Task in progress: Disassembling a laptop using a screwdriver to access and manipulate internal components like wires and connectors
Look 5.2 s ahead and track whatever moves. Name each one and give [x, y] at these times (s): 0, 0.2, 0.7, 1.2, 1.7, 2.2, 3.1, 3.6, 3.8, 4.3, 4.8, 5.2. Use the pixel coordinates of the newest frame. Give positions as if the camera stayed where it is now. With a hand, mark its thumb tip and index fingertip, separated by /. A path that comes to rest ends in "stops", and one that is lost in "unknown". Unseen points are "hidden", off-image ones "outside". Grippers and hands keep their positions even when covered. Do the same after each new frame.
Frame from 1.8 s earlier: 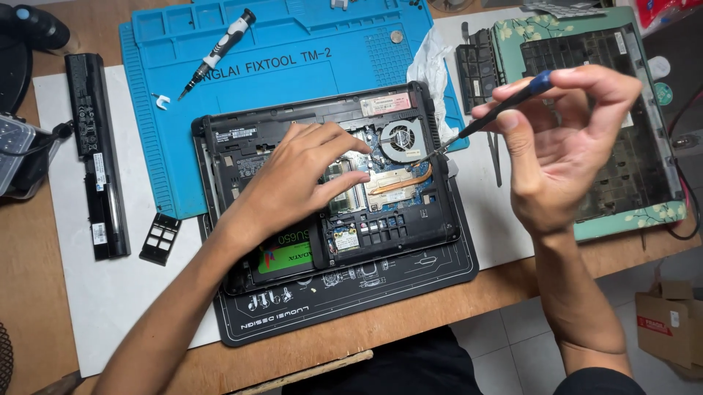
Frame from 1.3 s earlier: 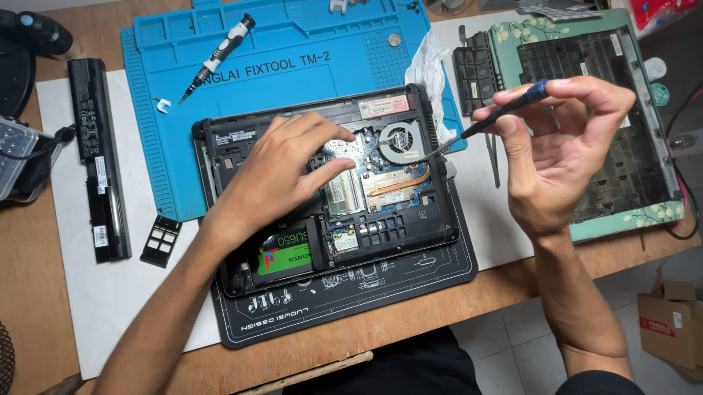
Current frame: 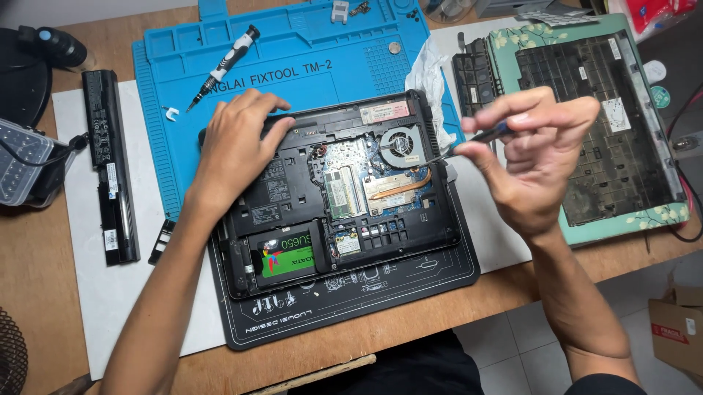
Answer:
black screwdriver with blue cap: [467, 144] [462, 141] [458, 141] [491, 137] [503, 152] [510, 142] [511, 179] [537, 149] [529, 156] [495, 153] [488, 147] [489, 146]
black tweezers: [487, 155] [487, 155] [487, 155] [487, 155] [487, 155] [487, 155] [373, 157] [394, 159] [399, 160] stops
left hand: [295, 122]/[289, 113] [288, 121]/[283, 114] [291, 122]/[285, 114] [298, 127]/[294, 115] [310, 132]/[307, 121] [368, 168]/[366, 158] [387, 168]/[390, 159] [407, 168]/[407, 168] [411, 169]/[410, 168] [412, 169]/[405, 173] stops
right hand: [468, 139]/[527, 116] [480, 139]/[522, 118] [473, 140]/[522, 116] [521, 122]/[583, 101] [490, 161]/[508, 144] [500, 157]/[504, 124] [496, 153]/[469, 128] [542, 141]/[564, 129] [536, 149]/[563, 137] [491, 153]/[509, 138] [494, 138]/[520, 120] [497, 137]/[524, 120]

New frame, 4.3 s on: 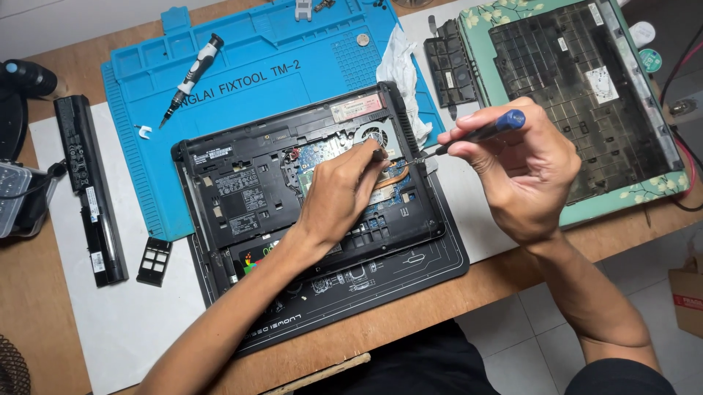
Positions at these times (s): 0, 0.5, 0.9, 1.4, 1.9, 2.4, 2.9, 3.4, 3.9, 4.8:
black screwdriver with blue cap: [456, 143] [450, 136] [451, 135] [444, 136] [438, 133] [434, 127] [440, 128] [503, 87] [419, 108] [429, 125]
black tweezers: [375, 159] [377, 161] [372, 160] [367, 163] [365, 167] [358, 171] [355, 169] [348, 159] [316, 158] [304, 144]
left hand: [384, 164]/[376, 169] [385, 165]/[380, 169] [386, 165]/[379, 169] [386, 165]/[379, 170] [384, 167]/[381, 167] [381, 168]/[381, 169] [377, 169]/[379, 170] [372, 159]/[372, 162] [355, 155]/[350, 154] [327, 156]/[345, 154]
right hand: [452, 143]/[468, 125] [455, 126]/[479, 106] [458, 125]/[482, 105] [448, 130]/[511, 109] [451, 119]/[509, 98] [461, 103]/[500, 86] [458, 110]/[510, 85] [532, 65]/[608, 39] [438, 90]/[487, 54] [461, 107]/[510, 47]

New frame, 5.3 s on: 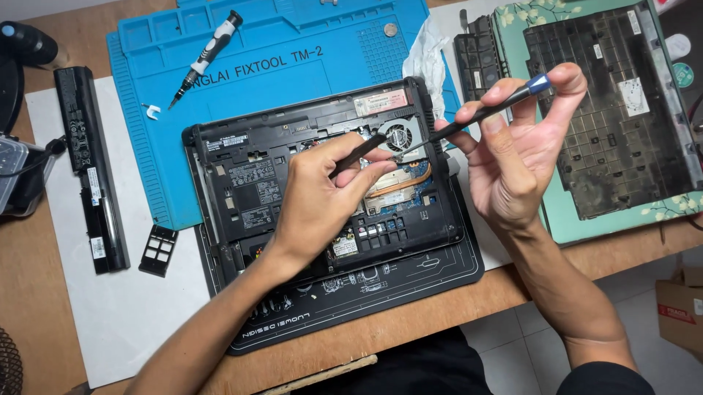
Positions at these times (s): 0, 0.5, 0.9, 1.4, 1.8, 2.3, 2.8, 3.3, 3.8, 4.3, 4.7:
black screwdriver with blue cap: [461, 123] [478, 121] [530, 99] [512, 105] [519, 117] [473, 197] [465, 206] [450, 219] [444, 220] [445, 210] [431, 208]
black tweezers: [354, 157] [343, 146] [334, 132] [342, 133] [338, 131] [165, 36] [235, 113] [151, 93] [140, 85] [147, 150] [162, 165]
left hand: [395, 164]/[388, 164] [389, 153]/[387, 154] [372, 140]/[369, 134] [379, 149]/[368, 147] [382, 153]/[362, 128] [180, 43]/[216, 58] [263, 108]/[277, 120] [181, 81]/[204, 83] [146, 93]/[180, 84] [162, 133]/[138, 137] [180, 149]/[161, 150]
right hand: [486, 117]/[547, 81] [512, 112]/[584, 83] [558, 91]/[644, 70] [564, 88]/[656, 78] [570, 106]/[662, 86] [496, 190]/[547, 185] [486, 201]/[532, 200] [447, 229]/[503, 211] [447, 223]/[495, 203] [442, 217]/[505, 196] [459, 207]/[488, 198]

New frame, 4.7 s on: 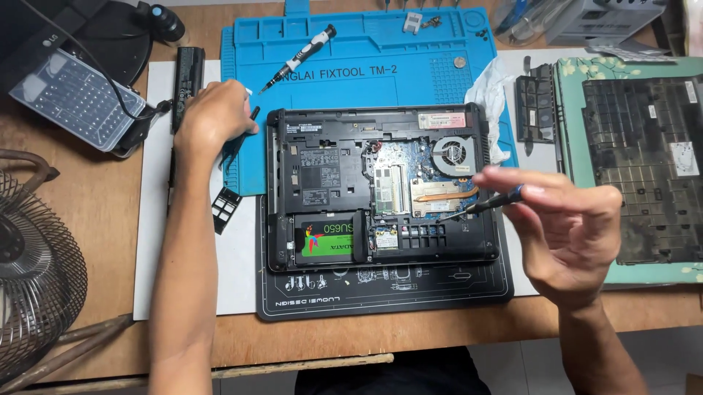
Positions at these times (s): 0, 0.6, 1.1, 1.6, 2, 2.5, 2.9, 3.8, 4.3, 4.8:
black screwdriver with blue cap: [483, 205] [492, 210] [513, 185] [497, 122] [483, 124] [485, 125] [483, 130] stops
left hand: [254, 131]/[240, 128] [263, 112]/[237, 121] [318, 125]/[305, 114] [381, 152]/[374, 147] [412, 173]/[415, 169] [422, 167]/[421, 169] [427, 168]/[418, 168] [428, 167]/[422, 165] [418, 164]/[423, 164] [437, 161]/[434, 163]
right hand: [509, 210]/[540, 200] [506, 217]/[537, 206] [516, 182]/[579, 163] [515, 143]/[497, 102] [493, 142]/[483, 111] [492, 142]/[484, 111] [491, 147]/[482, 116] stops

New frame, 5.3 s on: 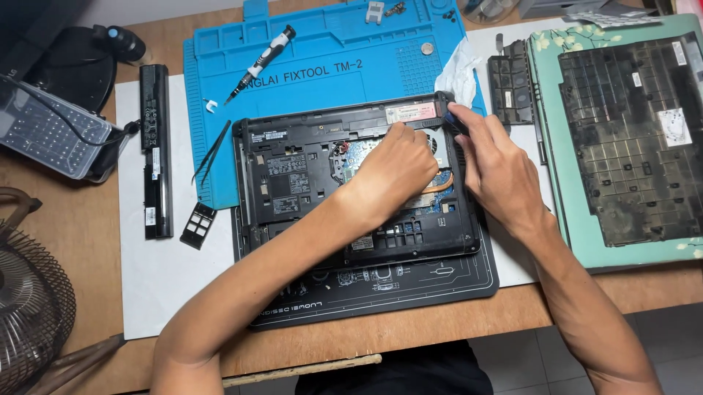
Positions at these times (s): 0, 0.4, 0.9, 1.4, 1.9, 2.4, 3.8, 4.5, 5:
black screwdriver with blue cap: [455, 122] [456, 121] [453, 123] [452, 123] [454, 121] [448, 124] [469, 134] [472, 138] [473, 137]
left hand: [418, 155]/[411, 163] [414, 153]/[409, 160] [397, 164]/[400, 160] [400, 167]/[397, 168] [401, 165]/[399, 168] [401, 161]/[403, 166] [207, 146]/[216, 124] [228, 163]/[221, 135] [214, 169]/[192, 126]
right hand: [462, 138]/[448, 107] [462, 138]/[450, 106] [460, 140]/[447, 107] [459, 138]/[445, 107] [460, 137]/[447, 107] [456, 140]/[443, 110] [456, 139]/[465, 121] [441, 143]/[462, 149] [451, 137]/[460, 142]

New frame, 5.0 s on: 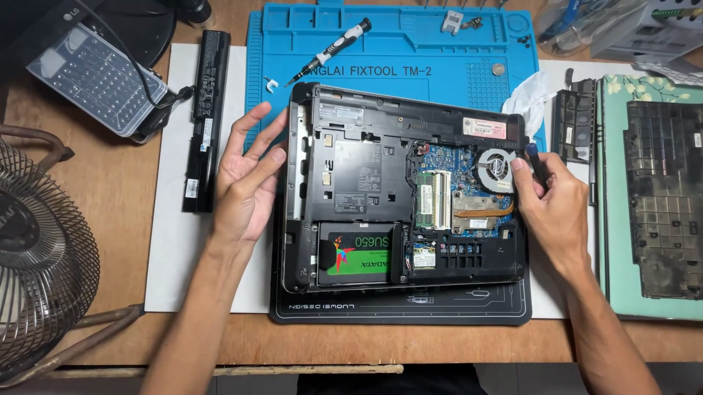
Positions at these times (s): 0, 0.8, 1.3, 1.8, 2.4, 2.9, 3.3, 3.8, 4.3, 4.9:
black screwdriver with blue cap: [538, 168] [579, 184] [620, 200] [620, 200] [563, 169] [546, 170] [540, 171] [590, 182] [567, 182] [558, 210]
black laptop with exposed internals: [404, 190] [421, 194] [427, 205] [427, 205] [414, 192] [410, 194] [410, 197] stops
left hand: [282, 155]/[266, 107] [287, 171]/[259, 129] [273, 187]/[252, 156] [274, 186]/[252, 168] [282, 157]/[264, 147] [296, 154]/[289, 150] [308, 163]/[305, 153] [308, 162]/[313, 140] stops
right hand: [517, 163]/[520, 169] [561, 166]/[597, 153] [596, 192]/[643, 152] [603, 191]/[644, 150] [546, 163]/[556, 134] [515, 161]/[523, 143] [510, 164]/[516, 167] [597, 148]/[568, 132] [627, 175]/[635, 160] [624, 207]/[639, 192]

